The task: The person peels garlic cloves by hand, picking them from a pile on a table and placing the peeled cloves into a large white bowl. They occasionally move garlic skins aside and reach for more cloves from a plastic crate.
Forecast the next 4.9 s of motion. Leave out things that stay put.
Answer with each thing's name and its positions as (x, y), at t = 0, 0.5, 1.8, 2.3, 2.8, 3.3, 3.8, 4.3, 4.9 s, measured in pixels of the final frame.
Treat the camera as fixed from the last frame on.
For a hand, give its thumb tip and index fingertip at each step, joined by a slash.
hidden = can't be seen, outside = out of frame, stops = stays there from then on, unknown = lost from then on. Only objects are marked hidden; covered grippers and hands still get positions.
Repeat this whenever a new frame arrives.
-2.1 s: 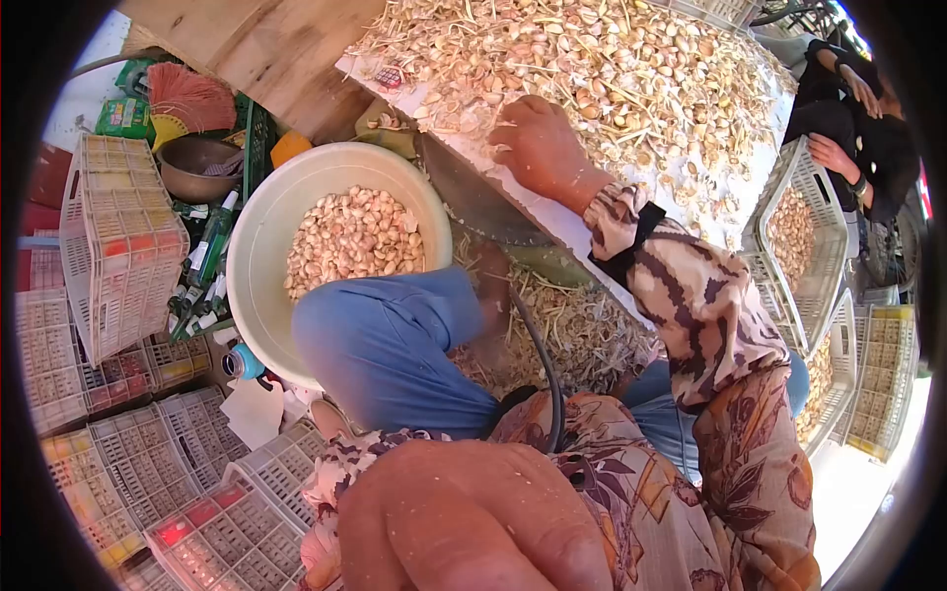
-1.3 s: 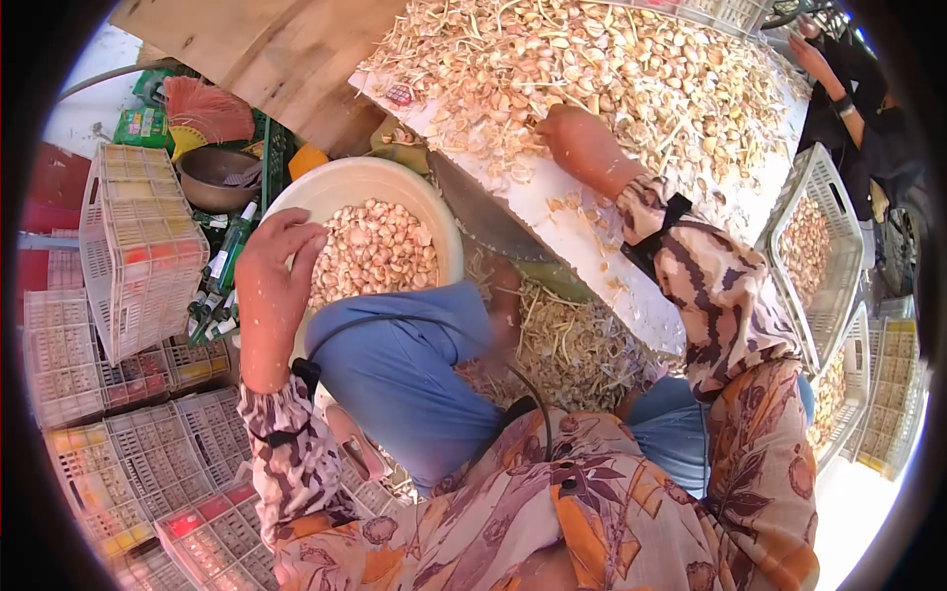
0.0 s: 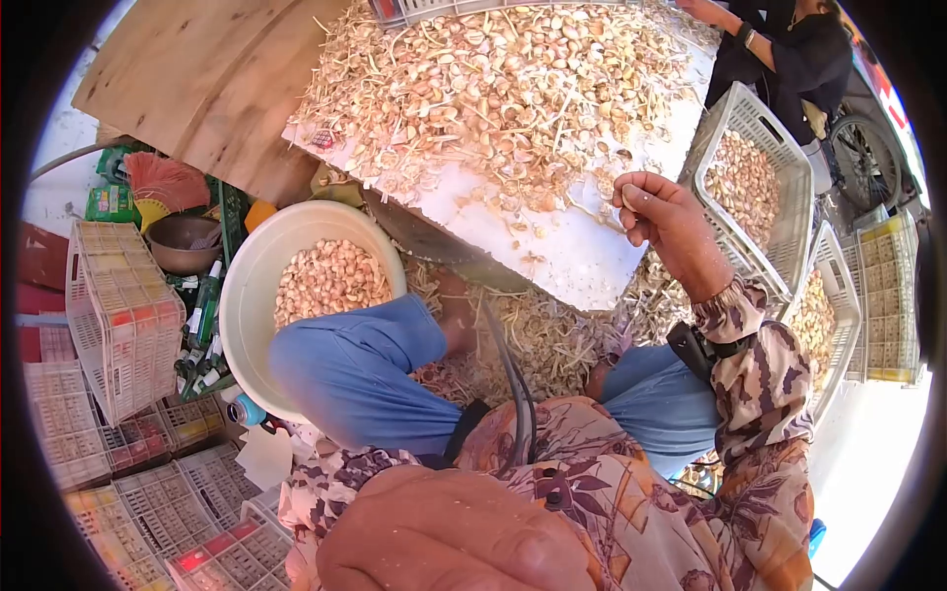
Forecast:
pale garlic clove: (448, 197) (498, 570) hidden hidden hidden hidden hidden hidden hidden
small garlic cloves: (632, 201) (647, 218) (629, 224) (647, 233) (663, 241) (679, 249) (684, 279) hidden hidden
left hand: outside (466, 567)/(478, 565) (480, 148)/(483, 138) (571, 238)/(578, 225) (520, 137)/(523, 134) (539, 150)/(543, 142) (506, 121)/(508, 113) (597, 256)/(626, 258) (273, 243)/(244, 222)
right hand: (629, 189)/(615, 189) (647, 202)/(629, 202) (611, 190)/(600, 190) (585, 251)/(595, 256) (609, 239)/(611, 242) (669, 211)/(654, 211) (690, 257)/(687, 255) (605, 314)/(604, 294) (733, 284)/(726, 274)

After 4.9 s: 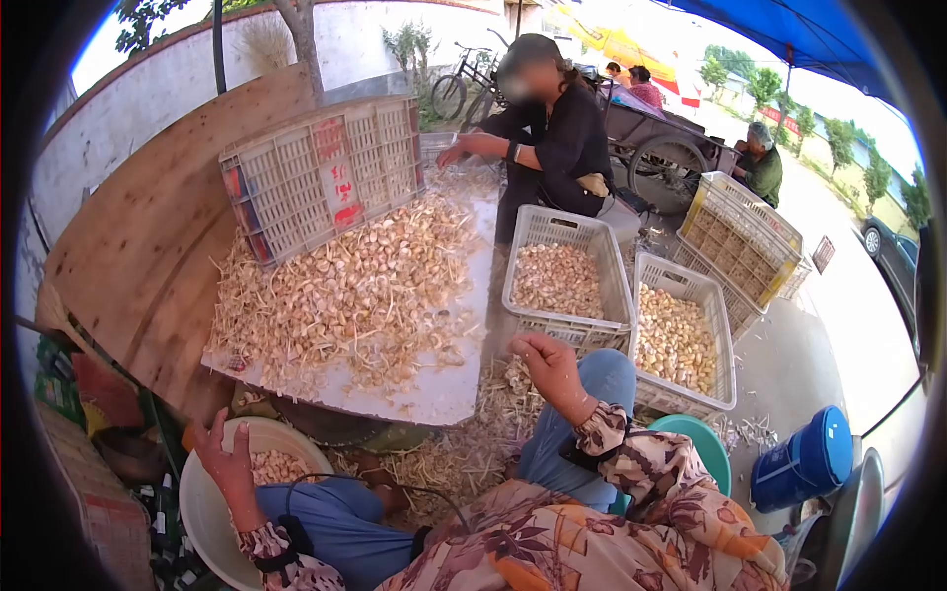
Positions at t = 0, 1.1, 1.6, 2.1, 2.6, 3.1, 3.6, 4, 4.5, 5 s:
plump garlic clove: hidden hidden hidden hidden hidden hidden hidden (343, 315) (334, 356) (318, 453)
left hand: (230, 426)/(208, 411) (320, 389)/(307, 377) (335, 349)/(309, 338) (347, 316)/(345, 316) (395, 365)/(390, 343) (457, 473)/(443, 481) (340, 328)/(341, 320) (343, 323)/(343, 313) (491, 437)/(487, 465) (303, 465)/(303, 444)
right hand: (517, 347)/(513, 345) (510, 329)/(502, 331) (474, 281)/(469, 286) (462, 283)/(458, 288) (463, 295)/(458, 302) (466, 298)/(460, 304) (459, 295)/(452, 302) (461, 296)/(456, 303) (477, 293)/(470, 297) (473, 301)/(466, 307)

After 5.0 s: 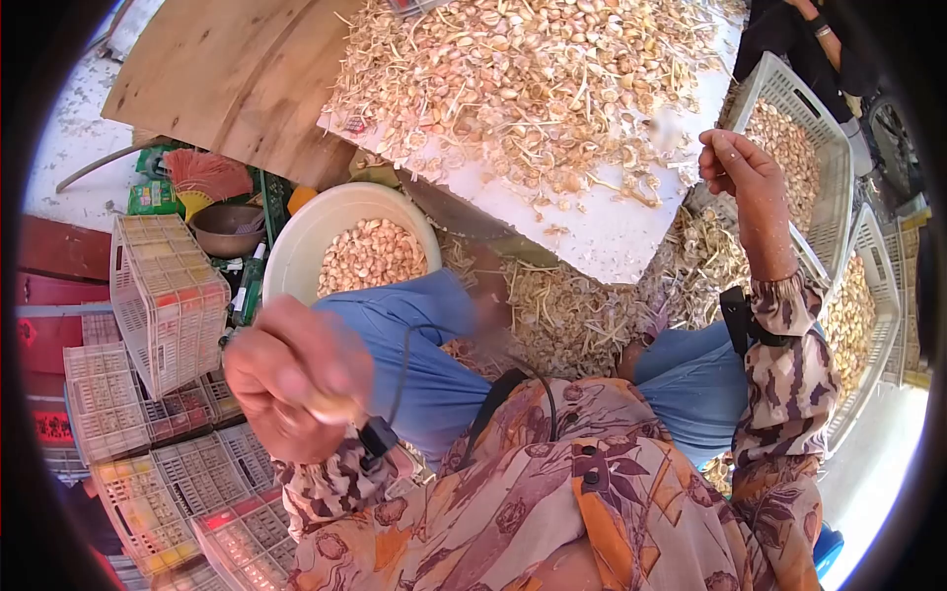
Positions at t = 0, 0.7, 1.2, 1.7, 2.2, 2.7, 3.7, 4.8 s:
plump garlic clove: (334, 406) (265, 270) hidden hidden hidden hidden hidden hidden
pale garlic clove: hidden hidden hidden hidden (253, 250) (542, 104) hidden hidden
garlic piece with dry stem: hidden hidden hidden hidden hidden (574, 153) (685, 234) (512, 361)
left hand: (297, 430)/(305, 388) (269, 276)/(266, 257) (598, 140)/(598, 136) outside (259, 258)/(251, 242) (541, 121)/(536, 96) (637, 249)/(651, 217) (491, 368)/(486, 354)
right hand: (715, 140)/(699, 141) (607, 173)/(599, 172) (674, 142)/(668, 141) (621, 143)/(614, 146) (445, 109)/(440, 104) (577, 113)/(572, 117) (730, 247)/(714, 251) (548, 335)/(530, 338)

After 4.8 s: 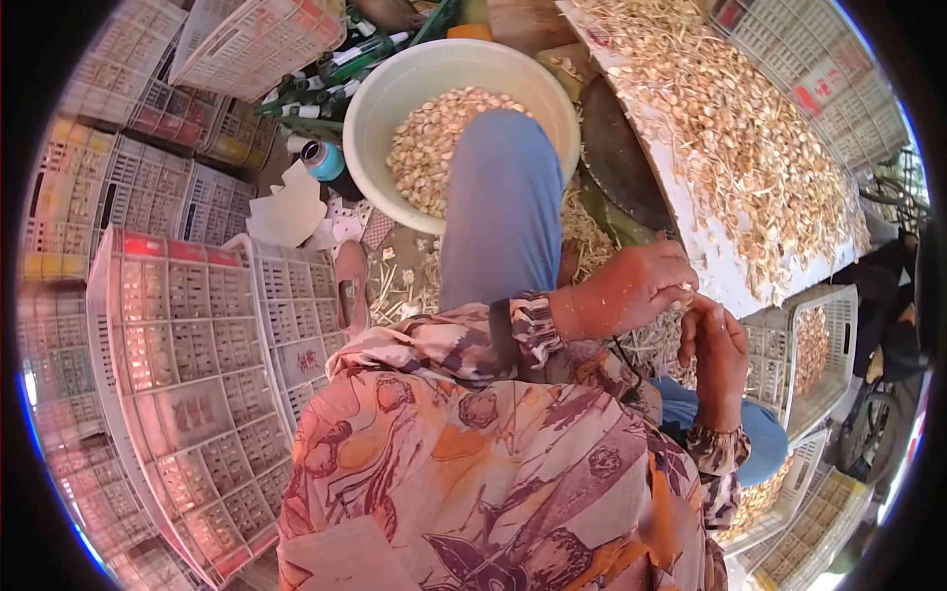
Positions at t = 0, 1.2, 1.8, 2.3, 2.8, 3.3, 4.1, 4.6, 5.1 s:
garlic piece with dry stem: (682, 303) (712, 486) hidden hidden hidden hidden hidden hidden hidden
long white garlic stalk: hidden hidden hidden hidden hidden hidden (774, 214) (780, 196) (777, 206)
left hand: (681, 294)/(687, 283) (732, 333)/(745, 319) (828, 378)/(835, 361) unknown
right hand: (715, 306)/(690, 298) (727, 479)/(725, 473) (747, 520)/(748, 512) unknown

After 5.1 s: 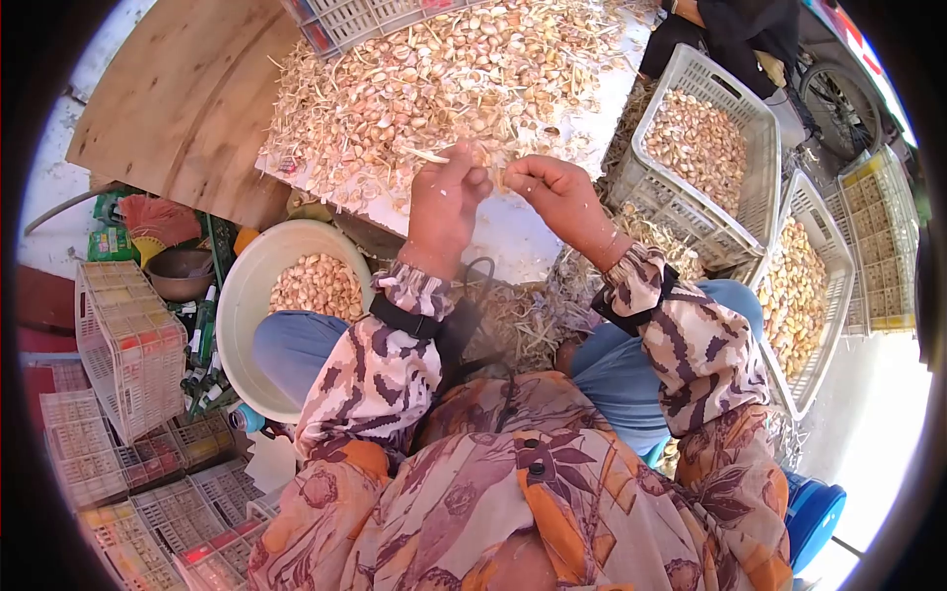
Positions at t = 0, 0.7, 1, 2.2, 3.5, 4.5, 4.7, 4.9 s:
long white garlic stalk: (436, 157) (631, 254) hidden hidden hidden hidden hidden hidden
garlic piece with root: hidden hidden hidden (527, 60) (514, 84) (679, 120) (653, 101) (619, 93)
garlic clove with short stem: hidden hidden hidden hidden hidden hidden (467, 72) (498, 61)
left hand: (461, 143)/(470, 148) (686, 272)/(685, 252) (500, 151)/(506, 141) (529, 57)/(535, 54) (501, 84)/(506, 64) (475, 106)/(479, 101) (463, 65)/(465, 63) (494, 79)/(494, 77)
right hand: (512, 179)/(506, 177) (610, 139)/(601, 137) (632, 88)/(612, 84) (620, 69)/(606, 68) (526, 88)/(520, 97) (674, 89)/(661, 88) (644, 71)/(631, 72) (610, 66)/(599, 69)

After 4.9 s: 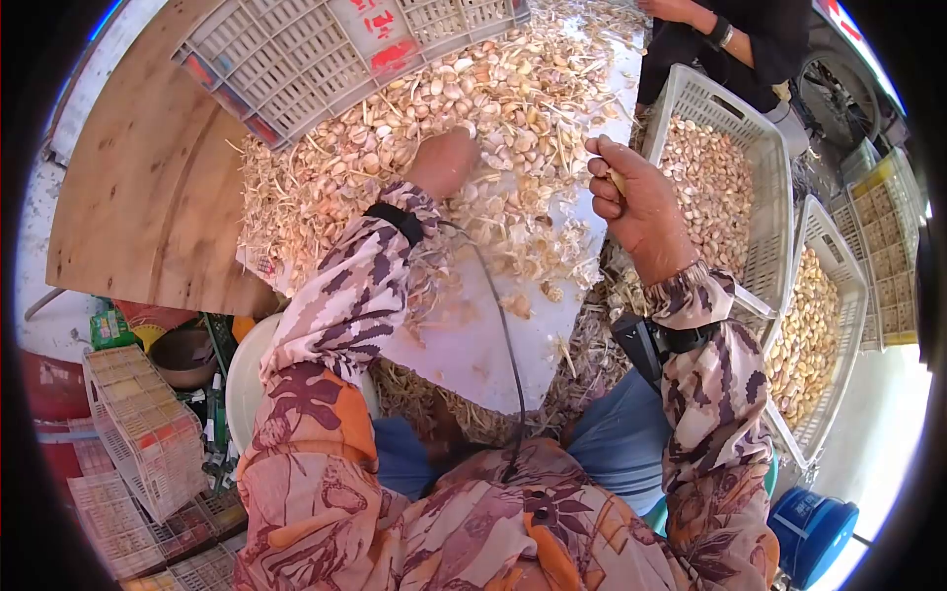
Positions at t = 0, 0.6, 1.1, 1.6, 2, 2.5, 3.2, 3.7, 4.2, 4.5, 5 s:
garlic piece with root: (617, 182) (592, 175) hidden hidden hidden hidden hidden hidden hidden hidden hidden
garlic clove with short stem: (468, 130) (465, 128) (501, 213) hidden hidden hidden (505, 354) hidden hidden hidden hidden
papery garlic clove cluster: hidden hidden hidden hidden (432, 173) (470, 325) (416, 352) (361, 383) hidden hidden hidden
left hand: (465, 154)/(466, 151) (474, 161)/(478, 155) (490, 231)/(486, 217) (481, 133)/(472, 126) (421, 155)/(427, 154) (465, 296)/(469, 293) (385, 348)/(403, 328) (334, 370)/(361, 339) (232, 360)/(231, 354) (440, 228)/(434, 228) (446, 239)/(442, 230)
right hand: (604, 147)/(590, 148) (578, 144)/(568, 147) (516, 215)/(526, 225) (543, 188)/(559, 200) (530, 197)/(537, 206) (473, 310)/(472, 297) (525, 326)/(489, 308) (341, 366)/(331, 359) (546, 207)/(545, 204) (544, 204)/(543, 203) (527, 243)/(527, 242)

